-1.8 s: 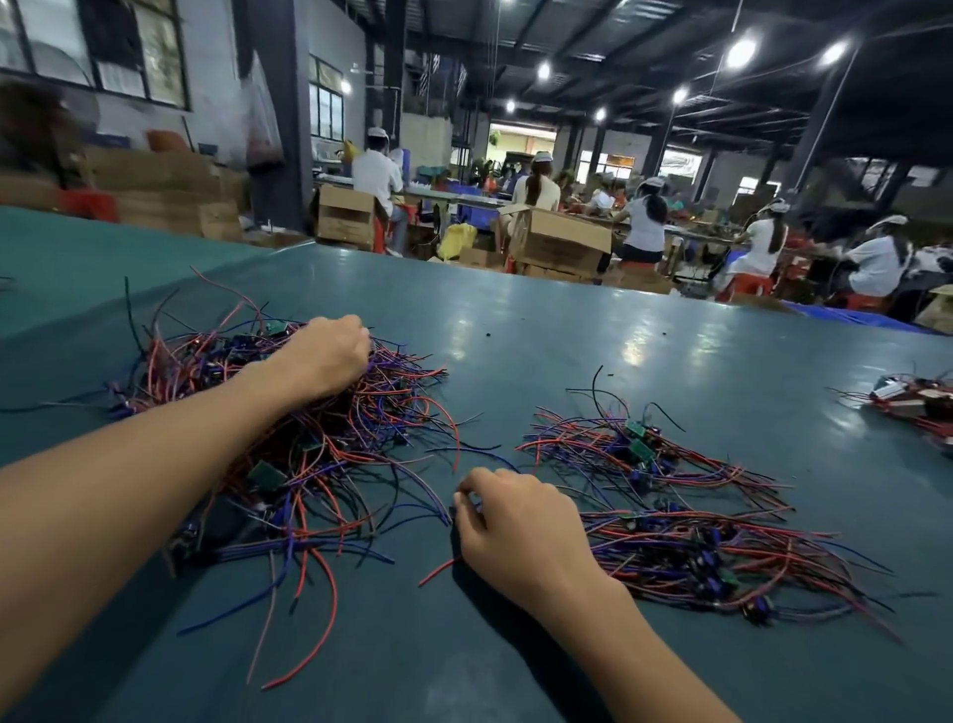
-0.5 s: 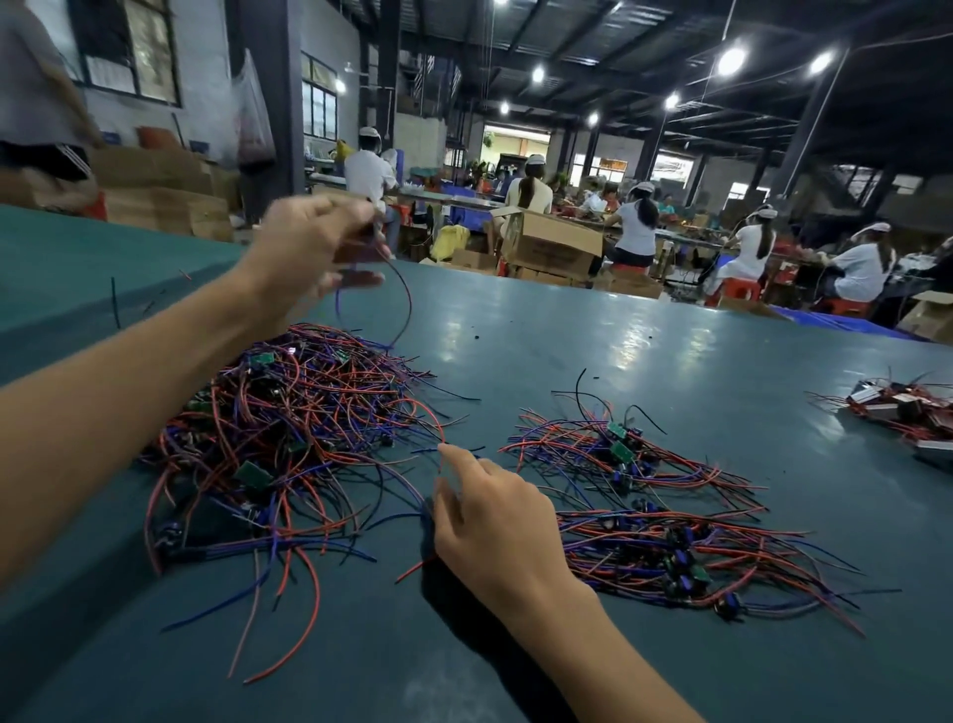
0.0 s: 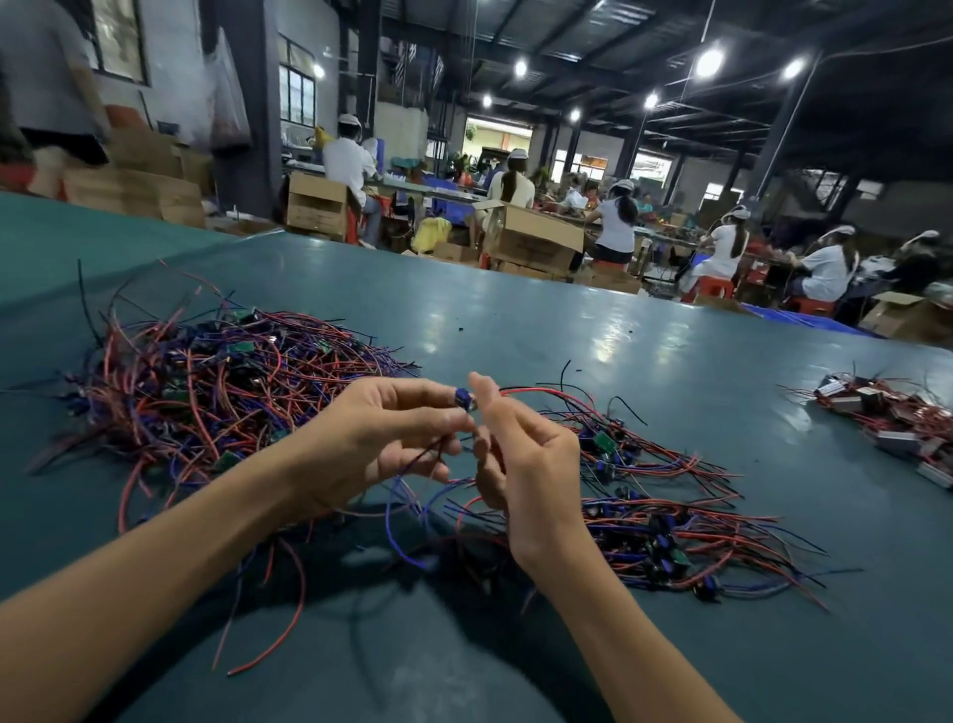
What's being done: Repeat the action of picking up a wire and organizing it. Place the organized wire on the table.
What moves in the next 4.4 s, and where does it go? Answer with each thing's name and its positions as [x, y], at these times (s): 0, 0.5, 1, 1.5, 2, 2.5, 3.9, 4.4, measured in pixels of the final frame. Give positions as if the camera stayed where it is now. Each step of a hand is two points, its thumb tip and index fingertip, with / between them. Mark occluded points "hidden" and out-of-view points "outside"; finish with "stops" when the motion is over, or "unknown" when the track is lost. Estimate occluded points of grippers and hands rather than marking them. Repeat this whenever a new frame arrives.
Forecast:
small circuit board with colored wires: [465, 398] [480, 493] [498, 505] [446, 399] [414, 387] [359, 360] [446, 410] [594, 472]
left hand: [458, 424]/[469, 411] [496, 483]/[493, 496] [499, 505]/[503, 517] [445, 394]/[452, 395] [419, 373]/[421, 382] [367, 345]/[365, 359] [446, 423]/[446, 375] [499, 489]/[526, 472]
right hand: [478, 386]/[468, 437] [529, 401]/[510, 417] [551, 386]/[521, 414] [442, 411]/[406, 441] [418, 438]/[400, 475] [379, 469]/[381, 525] [474, 388]/[451, 392] [657, 431]/[651, 443]

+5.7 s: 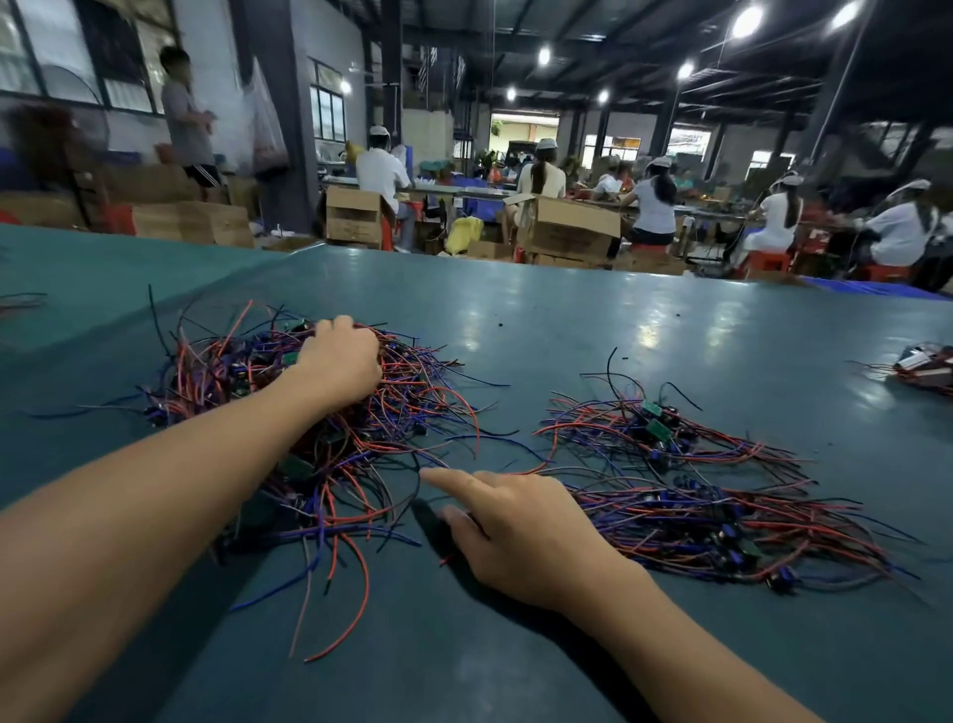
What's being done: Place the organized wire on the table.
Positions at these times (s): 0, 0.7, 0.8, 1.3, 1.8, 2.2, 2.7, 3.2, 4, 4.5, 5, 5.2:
small circuit board with colored wires: hidden [387, 336] [398, 323] [432, 298] [493, 428] [499, 423] [494, 434] [491, 473] [498, 396] [433, 378] [461, 376] [471, 392]
left hand: [370, 351]/[353, 354] [402, 343]/[375, 340] [411, 326]/[391, 326] [431, 308]/[446, 329] [493, 407]/[496, 478] [517, 445]/[511, 453] [504, 440]/[485, 472] [504, 461]/[482, 502] [496, 385]/[522, 400] [434, 362]/[459, 389] [475, 398]/[456, 398] [485, 412]/[458, 414]
right hand: [442, 505]/[415, 461] [446, 502]/[427, 484] [446, 505]/[429, 486] [501, 454]/[498, 436] [501, 414]/[495, 381] [505, 395]/[508, 450] [525, 404]/[522, 416] [603, 379]/[596, 394] [467, 433]/[448, 466] [440, 479]/[440, 534] [516, 399]/[494, 476] [518, 399]/[496, 463]

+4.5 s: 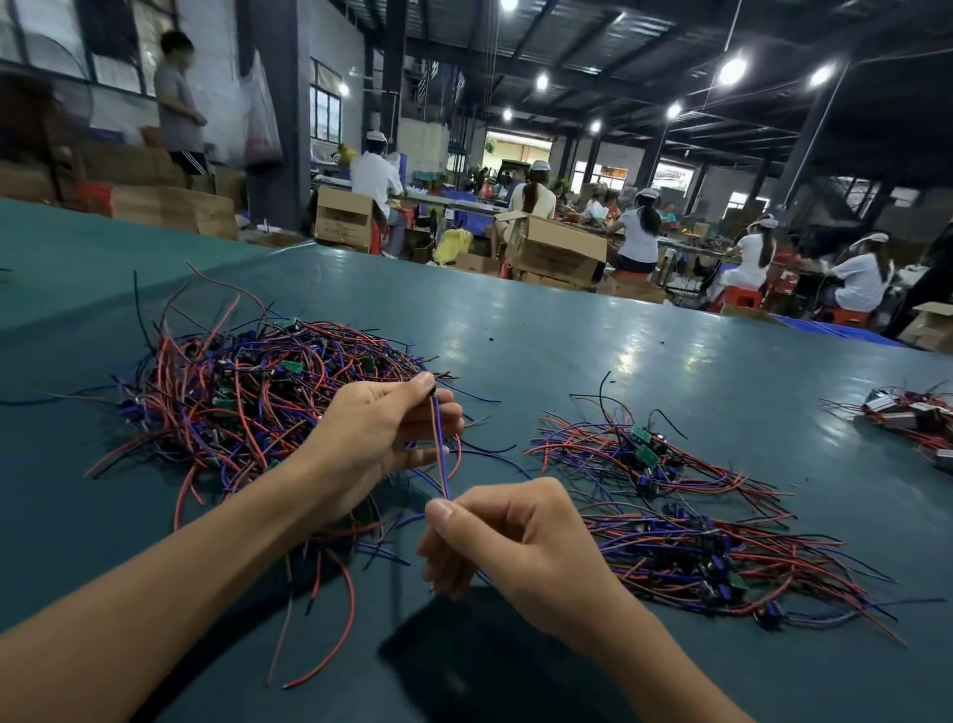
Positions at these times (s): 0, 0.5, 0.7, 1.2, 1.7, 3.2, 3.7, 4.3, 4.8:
small circuit board with colored wires: [432, 389] [463, 390] [471, 407] [486, 404] [561, 426] hidden hidden hidden hidden
small circuit board with colored wires: hidden hidden hidden hidden hidden [289, 372] [336, 353] [452, 416] [427, 416]
left hand: [431, 373]/[454, 402] [477, 414]/[456, 411] [486, 429]/[455, 428] [481, 394]/[491, 433] [508, 480]/[534, 474] [290, 373]/[291, 355] [330, 370]/[339, 352] [455, 412]/[456, 390] [449, 417]/[430, 404]
right hand: [437, 495]/[431, 553] [523, 418]/[490, 494] [522, 418]/[493, 481] [526, 416]/[492, 410] [591, 382]/[561, 394] [452, 466]/[462, 465] [440, 446]/[457, 467] [471, 395]/[450, 399] [559, 386]/[544, 396]

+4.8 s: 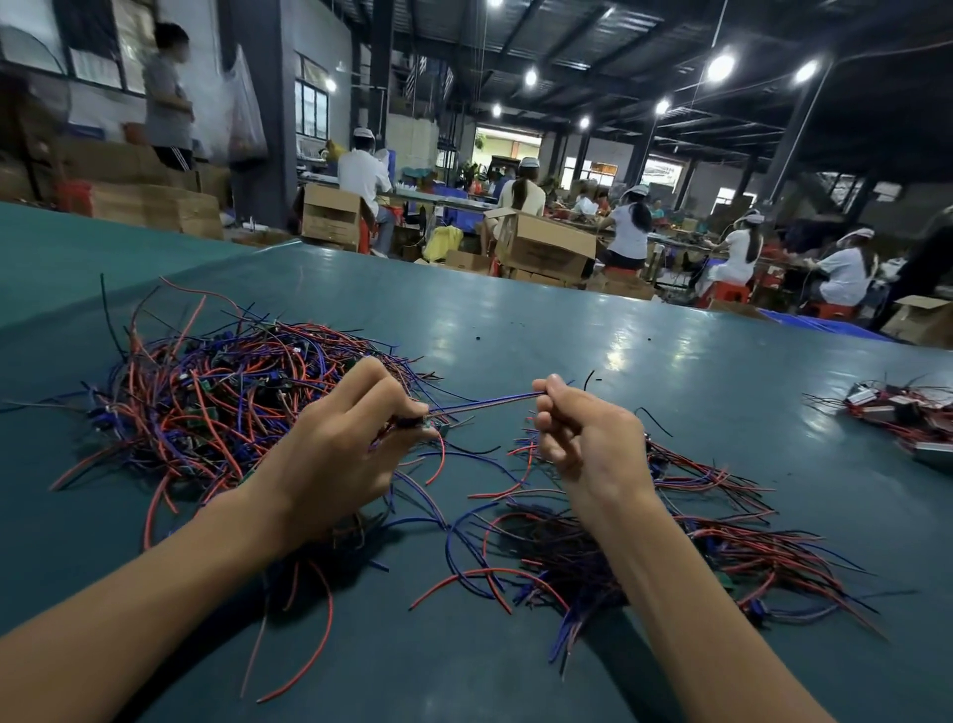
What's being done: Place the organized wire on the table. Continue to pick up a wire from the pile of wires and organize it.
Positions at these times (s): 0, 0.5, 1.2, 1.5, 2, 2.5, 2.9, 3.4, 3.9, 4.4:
small circuit board with colored wires: [408, 420] [391, 368] [394, 385] [349, 368] [417, 402] [462, 420] [461, 418] [464, 403] [564, 423] hidden
left hand: [429, 422]/[410, 409] [387, 348]/[415, 364] [392, 364]/[408, 379] [349, 351]/[368, 360] [417, 394]/[425, 405] [440, 406]/[462, 421] [440, 409]/[460, 413] [446, 413]/[447, 386] [469, 437]/[475, 424] [539, 477]/[548, 457]
right hand: [542, 388]/[527, 399] [501, 387]/[472, 410] [407, 450]/[391, 492] [369, 499]/[381, 553] [443, 417]/[438, 386] [482, 394]/[460, 408] [491, 393]/[467, 402] [502, 395]/[479, 386] [607, 377]/[595, 394] [785, 497]/[785, 496]

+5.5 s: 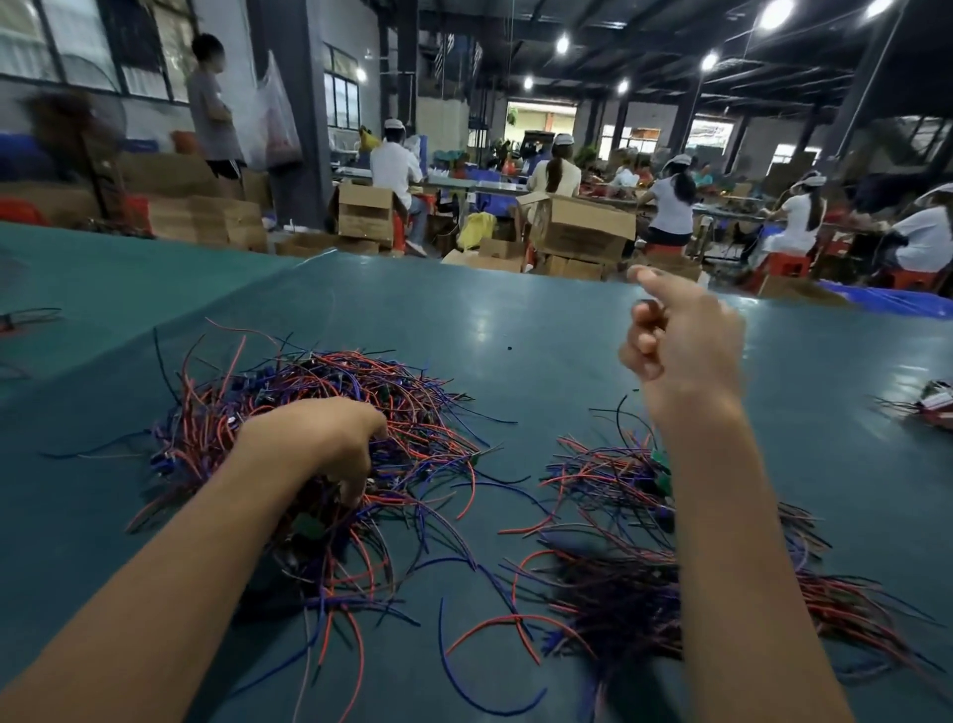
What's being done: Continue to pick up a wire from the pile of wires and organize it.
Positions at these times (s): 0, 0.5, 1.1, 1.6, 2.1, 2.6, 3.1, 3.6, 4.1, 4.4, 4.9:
small circuit board with colored wires: hidden hidden hidden [436, 313] [482, 345] [684, 402] hidden hidden hidden hidden hidden
left hand: [350, 500]/[380, 433] [335, 481]/[391, 422] [396, 430]/[446, 362] [435, 335]/[443, 268] [460, 349]/[475, 310] [444, 344]/[455, 341] [381, 381]/[388, 368] [379, 444]/[370, 425] [383, 425]/[357, 417] [361, 421]/[350, 414] [371, 405]/[342, 390]
right hand: [638, 281]/[628, 278] [547, 446]/[557, 464] [551, 389]/[554, 394] [479, 383]/[462, 353] [471, 367]/[468, 336] [671, 426]/[673, 418] [682, 453]/[706, 463] [612, 413]/[624, 404] [615, 405]/[628, 400] [613, 391]/[621, 390] [557, 399]/[566, 392]

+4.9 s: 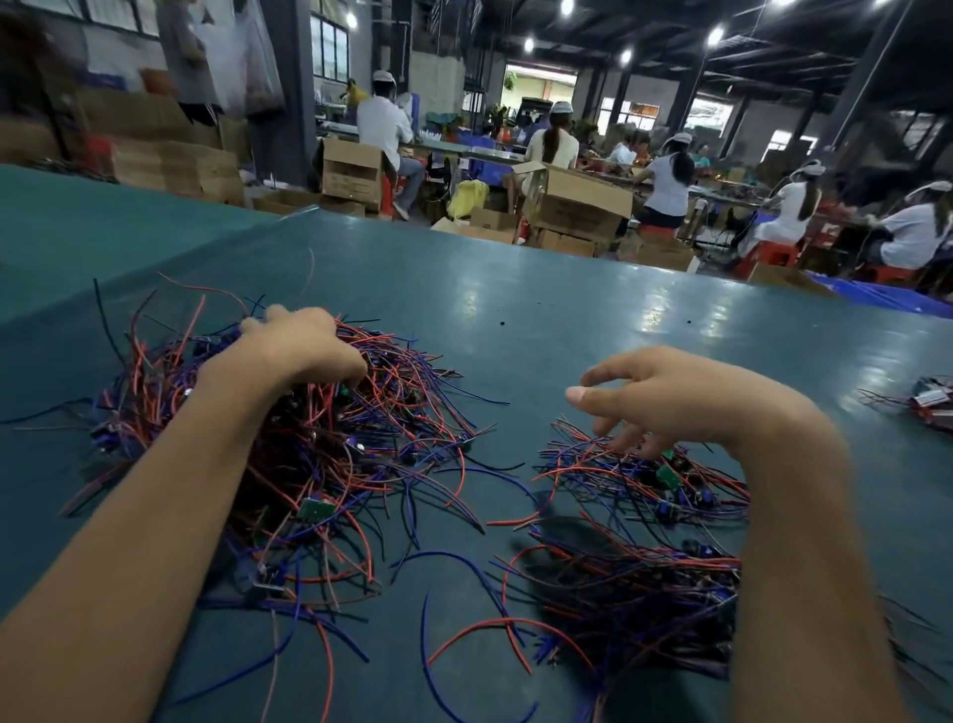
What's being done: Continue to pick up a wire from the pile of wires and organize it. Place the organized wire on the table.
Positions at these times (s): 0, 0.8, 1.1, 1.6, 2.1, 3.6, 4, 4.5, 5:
small circuit board with colored wires: hidden [410, 276] [451, 256] [506, 327] [518, 328] [484, 308] [460, 309] [429, 313] [461, 305]
left hand: [355, 380]/[323, 361] [421, 288]/[426, 273] [459, 267]/[463, 231] [495, 330]/[514, 320] [522, 334]/[532, 355] [495, 297]/[506, 308] [471, 290]/[472, 305] [435, 299]/[413, 286] [443, 318]/[474, 279]
right hand: [565, 384]/[572, 376] [554, 375]/[553, 365] [573, 378]/[536, 371] [526, 323]/[516, 316] [544, 298]/[530, 318] [491, 292]/[463, 350] [458, 351]/[450, 388] [462, 408]/[499, 455] [543, 392]/[560, 427]

